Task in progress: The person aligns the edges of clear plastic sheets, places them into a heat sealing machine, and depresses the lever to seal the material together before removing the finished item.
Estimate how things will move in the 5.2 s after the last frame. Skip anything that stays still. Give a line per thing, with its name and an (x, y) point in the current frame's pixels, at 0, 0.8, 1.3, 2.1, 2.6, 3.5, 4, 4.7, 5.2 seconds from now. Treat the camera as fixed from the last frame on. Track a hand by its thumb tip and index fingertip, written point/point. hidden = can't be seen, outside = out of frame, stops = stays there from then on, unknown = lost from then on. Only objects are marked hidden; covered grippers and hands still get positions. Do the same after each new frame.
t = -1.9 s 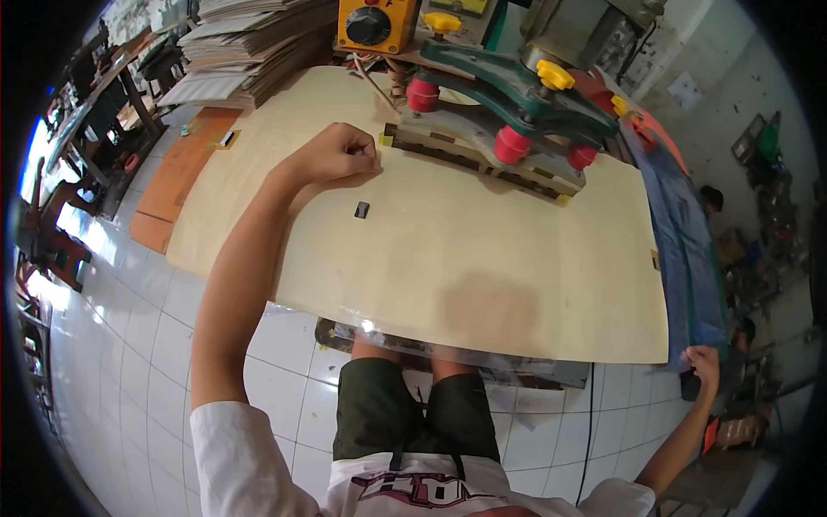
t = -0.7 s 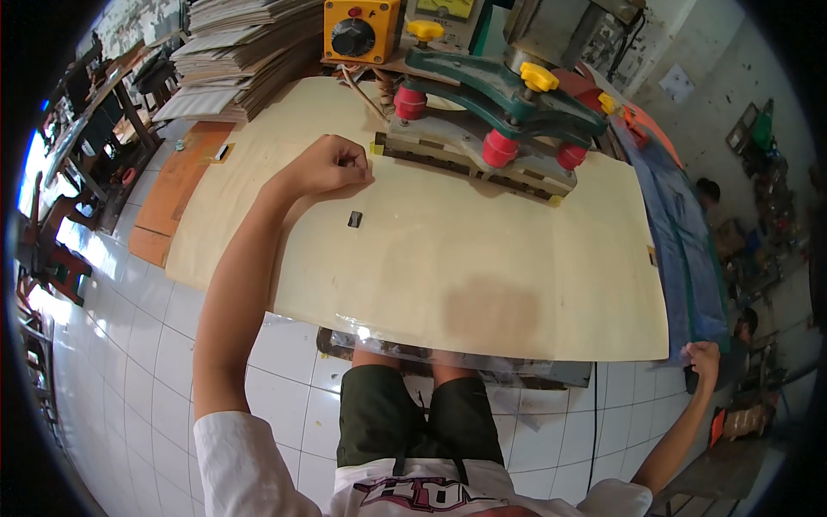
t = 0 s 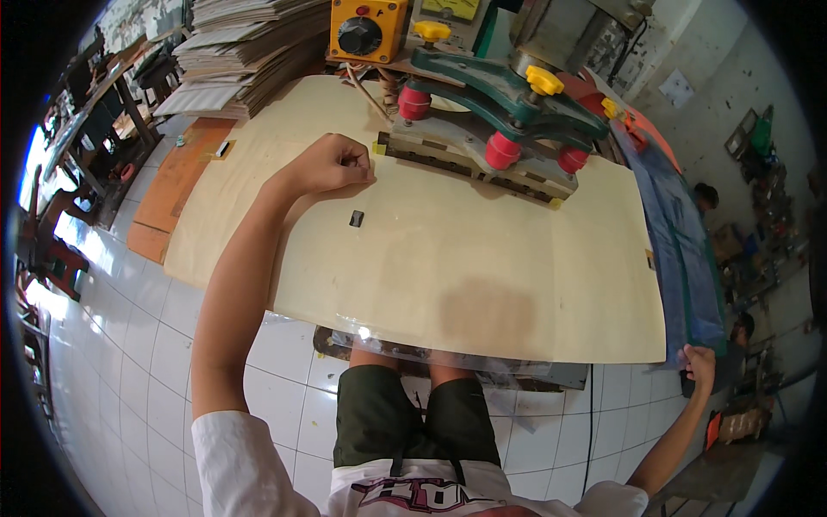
narrow clear plastic strip: hidden hidden (674, 252) (679, 266) (682, 271) (660, 265) (657, 256) (651, 209) (659, 235)
left hand: (366, 176)/(361, 178) (369, 177)/(362, 179) (369, 174)/(361, 178) (534, 305)/(520, 290) (687, 326)/(681, 306) (668, 269)/(666, 276) (664, 265)/(665, 267) (643, 181)/(640, 182) (659, 253)/(661, 250)
right hand: (688, 348)/(687, 354) (692, 347)/(691, 348) (704, 338)/(705, 346) (711, 304)/(708, 316) (700, 274)/(700, 289) (677, 282)/(677, 277) (674, 270)/(674, 262) (665, 275)/(667, 264) (667, 263)/(667, 256)

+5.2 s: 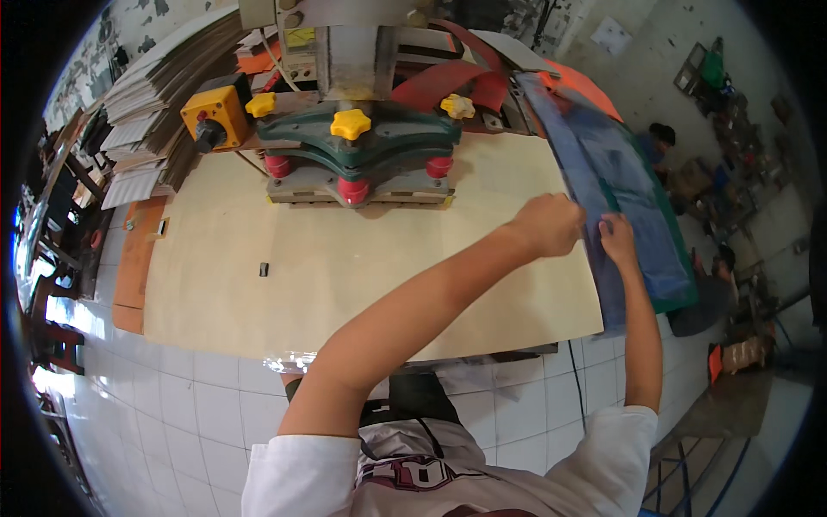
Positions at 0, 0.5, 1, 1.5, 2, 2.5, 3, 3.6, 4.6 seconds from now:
narrow clear plastic strip: (581, 200) (582, 176) (553, 162) (545, 154) (535, 150) (543, 149) (538, 140) (566, 140) (755, 257)
left hand: (569, 227)/(573, 221) (592, 199)/(589, 171) (540, 149)/(536, 152) (534, 154)/(532, 157) (519, 150)/(520, 152) (537, 154)/(536, 151) (532, 156)/(531, 156) (567, 141)/(568, 139) (745, 277)/(746, 240)
right hand: (604, 223)/(604, 215) (588, 207)/(587, 196) (585, 208)/(582, 197) (566, 164)/(574, 150) (559, 148)/(564, 141) (560, 149)/(566, 142) (560, 147)/(571, 129) (573, 136)/(573, 122) (694, 203)/(685, 182)

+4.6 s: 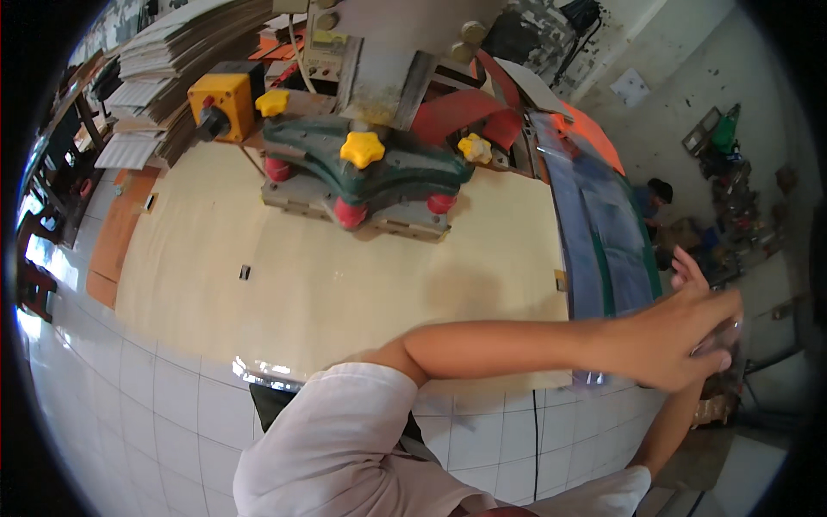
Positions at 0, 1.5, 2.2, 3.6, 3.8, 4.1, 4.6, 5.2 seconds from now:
narrow clear plastic strip: (724, 330) (443, 486) (391, 493) (290, 251) (307, 257) (309, 262) (317, 258) (324, 267)
left hand: (711, 357)/(719, 324) (441, 516)/(458, 468) outside/(239, 502) (125, 204)/(125, 180) (159, 231)/(154, 210) (167, 237)/(157, 217) (164, 234)/(151, 222) (164, 214)/(147, 201)
right hand: (671, 266)/(664, 244) (458, 488)/(449, 485) (542, 445)/(555, 431) (534, 255)/(541, 268) (556, 265)/(552, 267) (560, 291)/(558, 265) (567, 242)/(575, 229) (507, 284)/(524, 266)

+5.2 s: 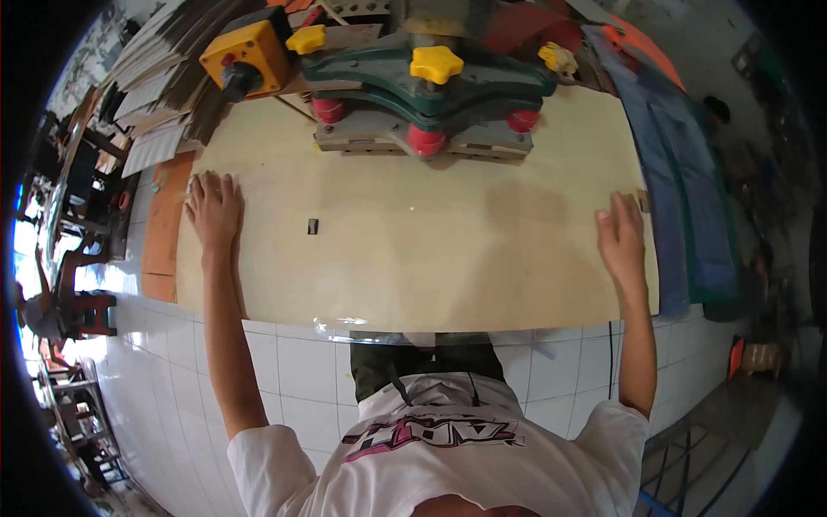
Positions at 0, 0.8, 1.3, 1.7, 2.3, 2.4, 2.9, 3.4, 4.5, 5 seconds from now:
narrow clear plastic strip: (416, 200) (421, 205) (400, 201) (402, 196) (404, 196) (404, 196) (401, 197) (397, 187) (417, 154) (420, 153)
large clear plastic sheet: (416, 274) (416, 274) (400, 267) (400, 268) (400, 269) (400, 269) (398, 271) (394, 264) (418, 244) (413, 242)
left hand: (227, 180)/(206, 172) (227, 179)/(205, 174) (195, 197)/(188, 199) (201, 197)/(195, 199) (197, 197)/(196, 199) (197, 195)/(196, 200) (195, 197)/(194, 200) (186, 185)/(178, 186) (300, 129)/(289, 117) (300, 128)/(287, 114)
right hand: (606, 211)/(619, 192) (599, 220)/(614, 199) (641, 221)/(650, 209) (642, 216)/(647, 207) (648, 216)/(648, 211) (648, 216)/(649, 212) (647, 213)/(649, 209) (646, 206)/(652, 200) (551, 147)/(552, 128) (552, 145)/(550, 125)

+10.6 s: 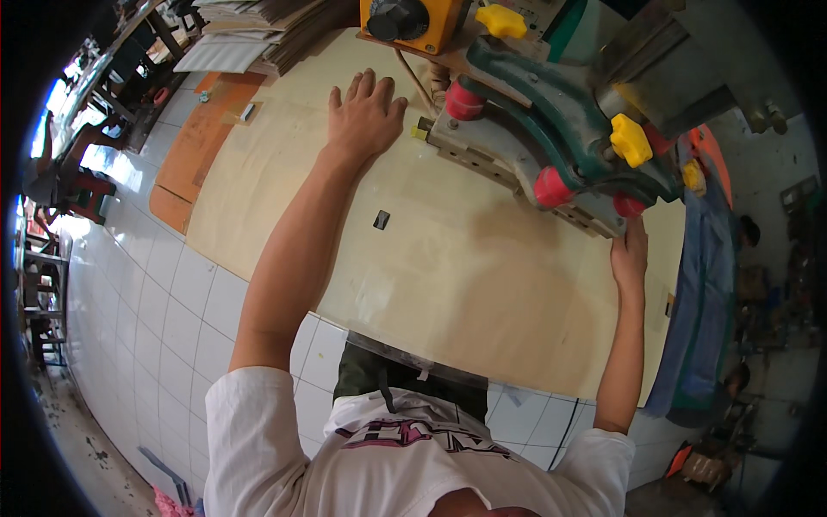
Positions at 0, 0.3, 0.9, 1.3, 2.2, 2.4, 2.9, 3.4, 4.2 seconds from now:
narrow clear plastic strip: (510, 187) (511, 188) (501, 186) (500, 188) (502, 183) (501, 187) (502, 190) (506, 239) (494, 222)
large clear plastic sheet: (465, 269) (466, 269) (466, 276) (470, 277) (462, 271) (456, 269) (471, 273) (483, 305) (461, 291)
left hand: (401, 102)/(387, 78) (401, 101)/(386, 78) (395, 101)/(380, 78) (389, 104)/(376, 82) (395, 102)/(383, 82) (379, 91)/(361, 76) (318, 94)/(298, 86) (285, 72)/(271, 63) (282, 116)/(255, 100)
right hand: (621, 225)/(625, 204) (620, 228)/(627, 208) (618, 228)/(625, 208) (615, 226)/(623, 205) (617, 225)/(623, 207) (619, 224)/(623, 206) (645, 221)/(644, 206) (637, 332)/(651, 319) (653, 305)/(662, 303)

